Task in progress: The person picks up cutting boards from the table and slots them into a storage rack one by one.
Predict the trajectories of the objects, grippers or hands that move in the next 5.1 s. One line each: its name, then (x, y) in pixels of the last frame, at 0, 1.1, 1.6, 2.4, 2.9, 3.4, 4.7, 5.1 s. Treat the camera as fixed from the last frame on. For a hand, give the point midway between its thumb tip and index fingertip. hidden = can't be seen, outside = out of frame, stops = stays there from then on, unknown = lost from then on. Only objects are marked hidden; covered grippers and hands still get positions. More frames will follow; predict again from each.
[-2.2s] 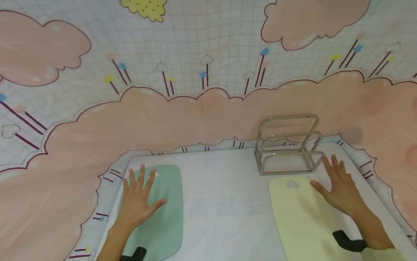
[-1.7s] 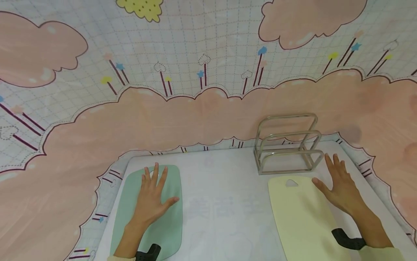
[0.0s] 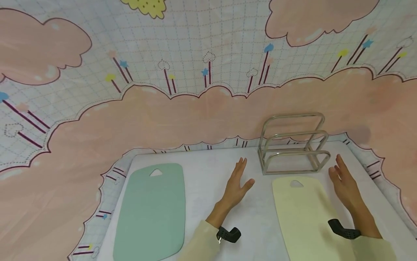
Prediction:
metal wire rack: (293, 145) (293, 145) (285, 144) (275, 145) (265, 147) (257, 147) (247, 154) (244, 156)
left hand: (245, 169) (265, 157) (260, 157) (250, 161) (239, 164) (231, 166) (223, 175) unknown
right hand: (330, 160) (323, 156) (314, 156) (303, 158) (291, 160) (283, 161) (274, 167) (271, 171)

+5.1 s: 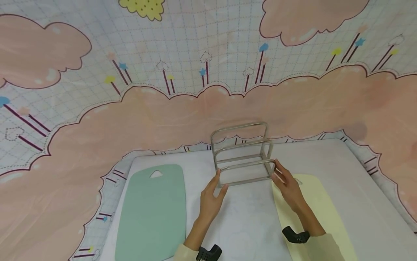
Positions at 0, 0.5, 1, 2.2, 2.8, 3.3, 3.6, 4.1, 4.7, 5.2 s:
metal wire rack: (242, 154) (242, 156) (242, 158) (232, 163) (232, 165) (227, 167) (227, 170) stops
right hand: (270, 168) (269, 171) (269, 174) (260, 178) (261, 182) (257, 181) (256, 187) (254, 191) (256, 190) (206, 210)

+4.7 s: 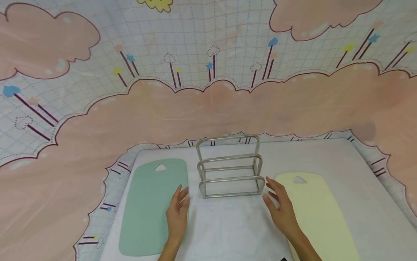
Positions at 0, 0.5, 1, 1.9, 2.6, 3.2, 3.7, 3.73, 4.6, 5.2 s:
green cutting board: (154, 206) (154, 206) (154, 206) (157, 206) (153, 205) (146, 195) (141, 180) (140, 178) (149, 146) (167, 138)
left hand: (182, 191) (135, 194) (115, 201) (125, 191) (115, 190) (104, 184) (95, 174) (95, 174) (104, 156) (127, 152)
right hand: (260, 187) (209, 205) (185, 202) (183, 192) (182, 187) (177, 176) (178, 163) (178, 162) (187, 140) (203, 132)

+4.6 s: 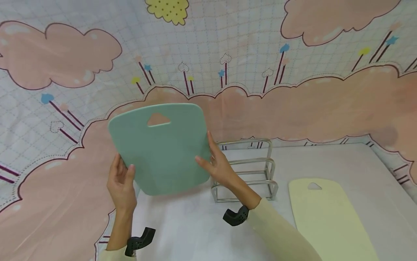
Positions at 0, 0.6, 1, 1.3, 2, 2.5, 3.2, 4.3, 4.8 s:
green cutting board: (164, 149) (180, 142) (190, 143) (196, 142) (209, 142) (220, 142) (233, 142) (239, 141) (239, 141)
left hand: (122, 158) (143, 155) (153, 155) (160, 155) (173, 155) (182, 152) (195, 149) (202, 146) (200, 161)
right hand: (199, 144) (215, 136) (223, 136) (230, 136) (244, 139) (253, 138) (267, 140) (271, 141) (288, 157)

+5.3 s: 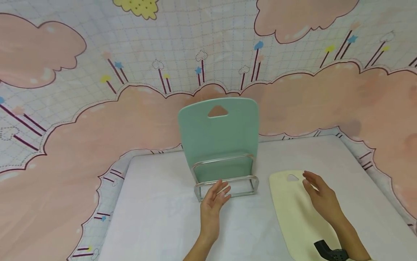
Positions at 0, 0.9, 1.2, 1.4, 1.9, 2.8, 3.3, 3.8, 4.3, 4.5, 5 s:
pale yellow cutting board: (305, 216) (305, 216) (305, 216) (305, 216) (305, 212) (302, 205) (299, 198) (298, 200) (299, 194) (302, 184) (294, 158)
left hand: (218, 185) (259, 203) (269, 204) (271, 203) (271, 200) (282, 189) (282, 182) (279, 173) (273, 165) (271, 160) (260, 152)
right hand: (300, 176) (324, 199) (325, 198) (324, 195) (326, 192) (331, 189) (332, 183) (332, 174) (332, 167) (332, 161) (320, 149)

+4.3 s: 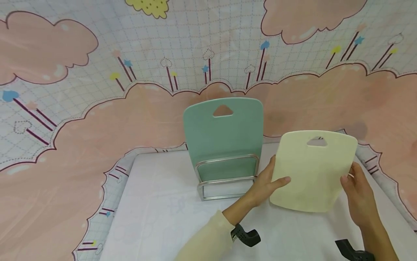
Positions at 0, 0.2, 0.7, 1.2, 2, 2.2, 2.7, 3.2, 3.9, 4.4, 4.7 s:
pale yellow cutting board: (311, 171) (312, 164) (302, 152) (290, 152) (273, 155) (269, 155) (262, 155) (249, 155) (237, 157) (232, 162) (229, 164)
left hand: (277, 164) (276, 159) (265, 151) (254, 154) (239, 157) (236, 157) (228, 156) (216, 155) (205, 158) (201, 163) (199, 165)
right hand: (337, 167) (337, 161) (325, 149) (311, 149) (299, 152) (297, 152) (288, 151) (276, 152) (263, 154) (255, 159) (254, 161)

